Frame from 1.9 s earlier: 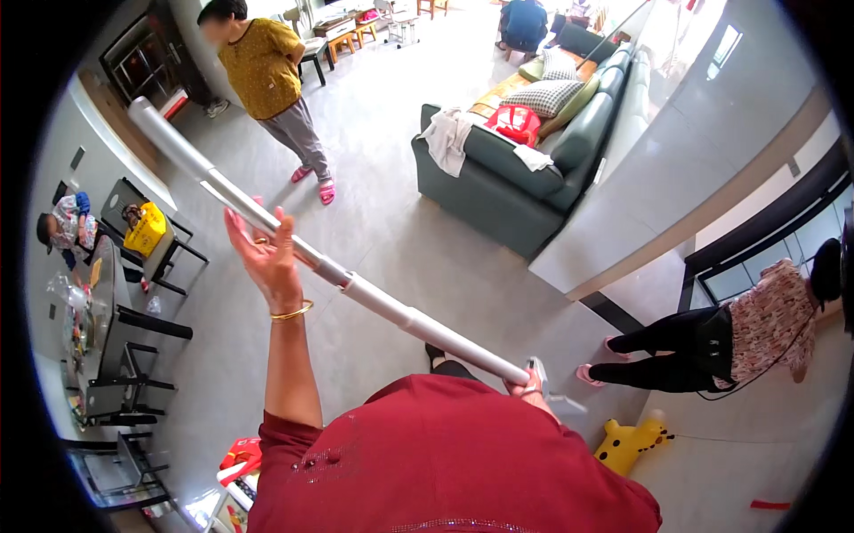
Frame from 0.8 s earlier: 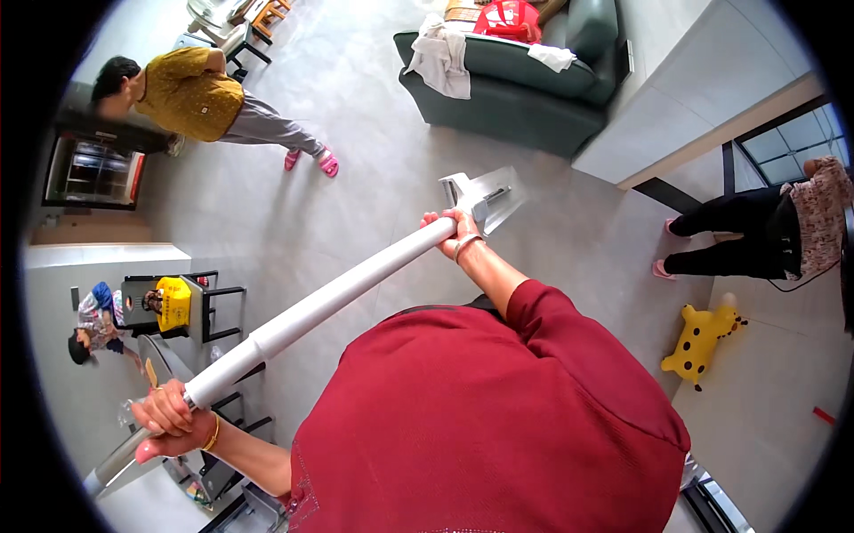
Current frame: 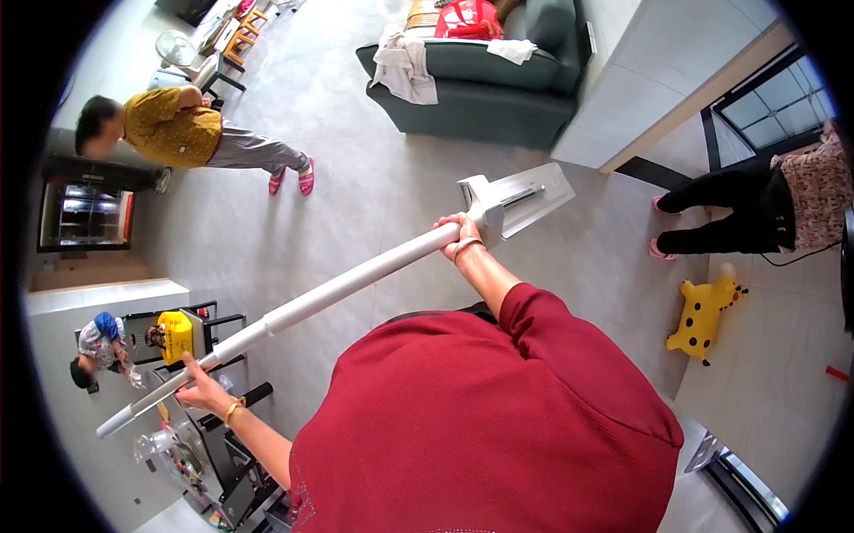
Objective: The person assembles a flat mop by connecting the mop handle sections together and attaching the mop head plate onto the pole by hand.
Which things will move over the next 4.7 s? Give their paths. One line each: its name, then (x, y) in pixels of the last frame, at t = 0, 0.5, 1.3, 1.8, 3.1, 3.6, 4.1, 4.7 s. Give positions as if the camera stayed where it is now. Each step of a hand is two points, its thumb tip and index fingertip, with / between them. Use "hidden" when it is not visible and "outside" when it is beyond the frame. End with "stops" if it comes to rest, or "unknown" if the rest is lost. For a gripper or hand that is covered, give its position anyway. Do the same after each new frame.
white and grey flat mop: (400, 256) (412, 255) (428, 268) (433, 267) (421, 257) (455, 319) (456, 384) (459, 363)
left hand: (180, 358)/(180, 368) (153, 393)/(162, 384) (284, 359)/(267, 353) (303, 378)/(287, 372) (392, 272)/(390, 243) (450, 287)/(460, 272) (457, 351)/(466, 351) (469, 326)/(475, 328)
right hand: (451, 216)/(451, 217) (466, 213)/(469, 211) (460, 227)/(466, 235) (474, 228)/(476, 220) (420, 259)/(427, 245) (438, 312)/(452, 280) (527, 226)/(515, 223) (586, 38)/(564, 38)

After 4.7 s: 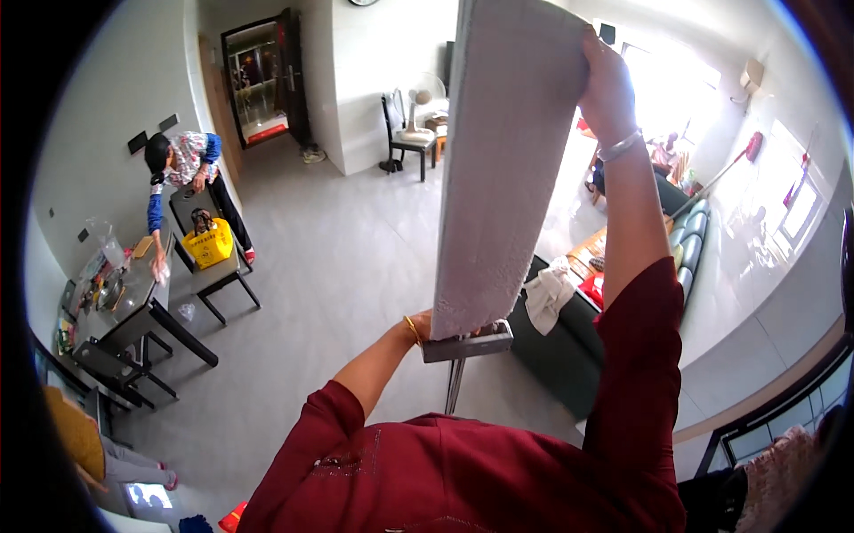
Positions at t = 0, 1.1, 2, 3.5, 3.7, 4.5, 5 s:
white and grey flat mop: (459, 362) (417, 317) (424, 315) (417, 320) (415, 315) (414, 308) (407, 308)
left hand: (469, 326)/(475, 328) (432, 283)/(433, 272) (450, 296)/(444, 275) (440, 288)/(436, 273) (437, 288)/(433, 274) (425, 288)/(420, 276) (419, 161)/(420, 157)
right hand: (584, 37)/(562, 38) (587, 207)/(575, 189) (570, 243)/(572, 241) (480, 275)/(501, 254) (474, 266)/(486, 253) (554, 195)/(555, 177) (561, 157)/(552, 144)

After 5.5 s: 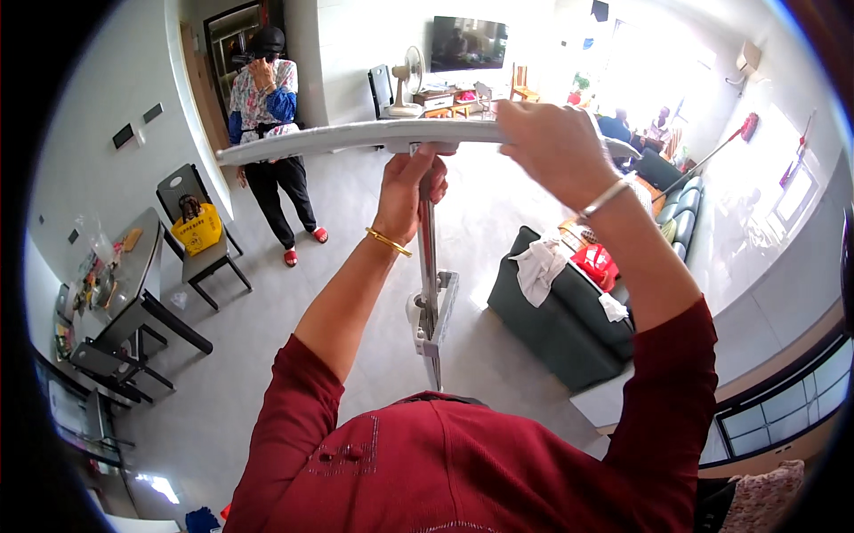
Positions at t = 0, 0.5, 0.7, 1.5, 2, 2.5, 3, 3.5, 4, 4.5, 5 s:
white and grey flat mop: (431, 317) (414, 317) (415, 321) (415, 343) (444, 321) (468, 313) (461, 312) (467, 309) stops
left hand: (429, 142)/(445, 158) (408, 141)/(425, 156) (415, 144)/(427, 155) (443, 166)/(446, 167) (327, 356)/(322, 360) (340, 490)/(341, 493) (341, 455)/(344, 464) (351, 468)/(349, 477) (344, 475)/(347, 481) (342, 463)/(341, 470) (342, 464)/(341, 472)
right hand: (505, 140)/(516, 118) (502, 189)/(479, 171) (509, 148)/(480, 127) (414, 228)/(429, 241) (458, 196)/(465, 204) (501, 191)/(505, 199) (491, 190)/(495, 196) (495, 190)/(500, 197) (500, 190)/(504, 196) stops

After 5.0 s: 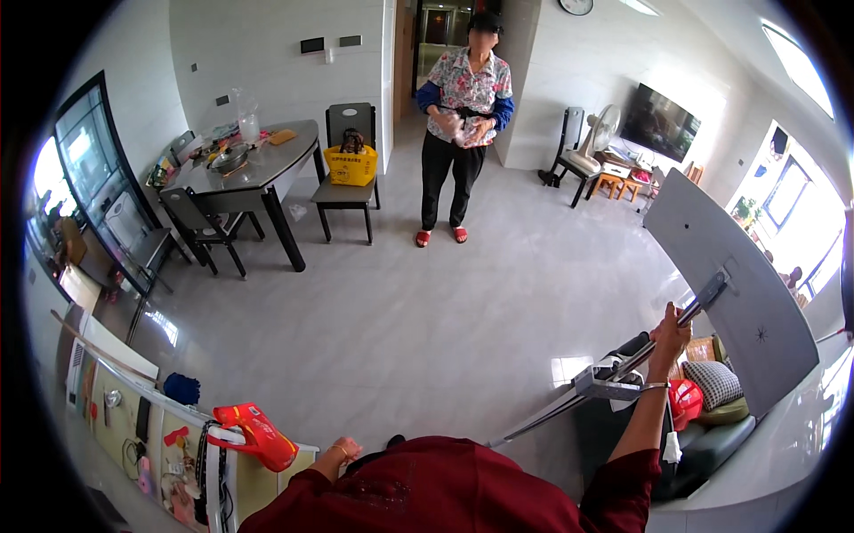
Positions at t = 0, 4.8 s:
white and grey flat mop: (580, 394) (549, 385)
right hand: (671, 302)/(669, 309) (639, 283)/(640, 289)

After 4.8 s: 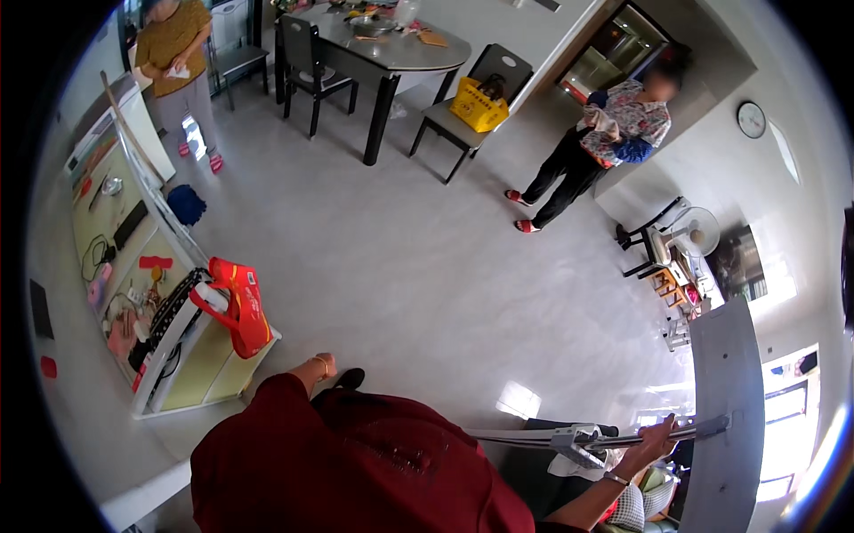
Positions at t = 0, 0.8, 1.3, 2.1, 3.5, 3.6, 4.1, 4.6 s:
white and grey flat mop: (554, 441) (553, 442) (575, 430) (662, 334) (586, 202) (588, 202) (581, 189) (583, 183)
left hand: (326, 375)/(324, 374) (303, 345)/(303, 347) (353, 331)/(351, 334) (435, 292)/(430, 294) (573, 172)/(568, 166) (587, 182)/(581, 172) (591, 181)/(584, 174) (598, 171)/(592, 169)
right hand: (671, 415)/(668, 420) (672, 432)/(674, 433) (674, 434)/(665, 444) (724, 322)/(722, 324) (644, 237)/(640, 243) (638, 231)/(634, 236) (621, 212)/(621, 214) (621, 206)/(621, 207)

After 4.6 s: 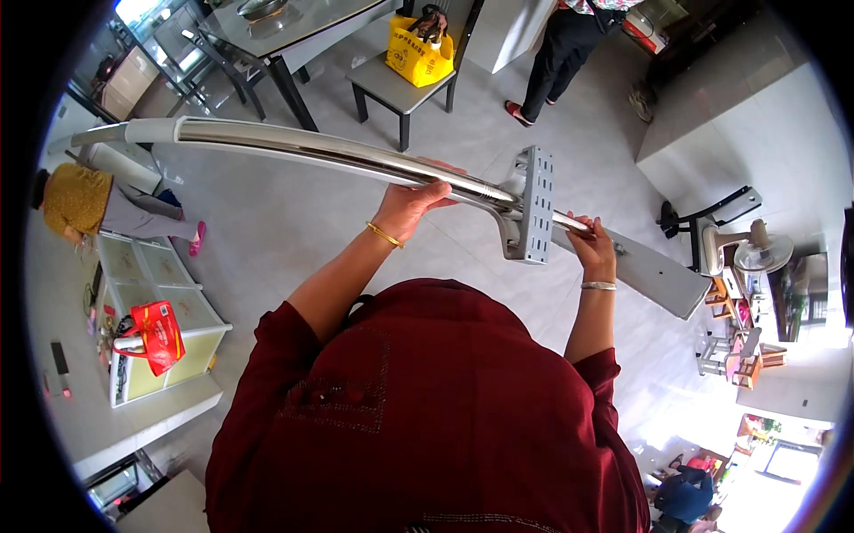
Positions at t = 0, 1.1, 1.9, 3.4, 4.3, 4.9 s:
white and grey flat mop: (467, 188) (487, 190) (475, 199) (475, 203) (516, 198) (519, 199)
left hand: (444, 180)/(450, 168) (438, 179)/(459, 162) (426, 176)/(438, 183) (453, 210)/(452, 184) (416, 146)/(440, 169) (416, 160)/(433, 170)
right hand: (600, 218)/(593, 223) (580, 198)/(558, 188) (552, 223)/(556, 190) (577, 217)/(573, 214) (661, 235)/(650, 229) (655, 212)/(636, 222)

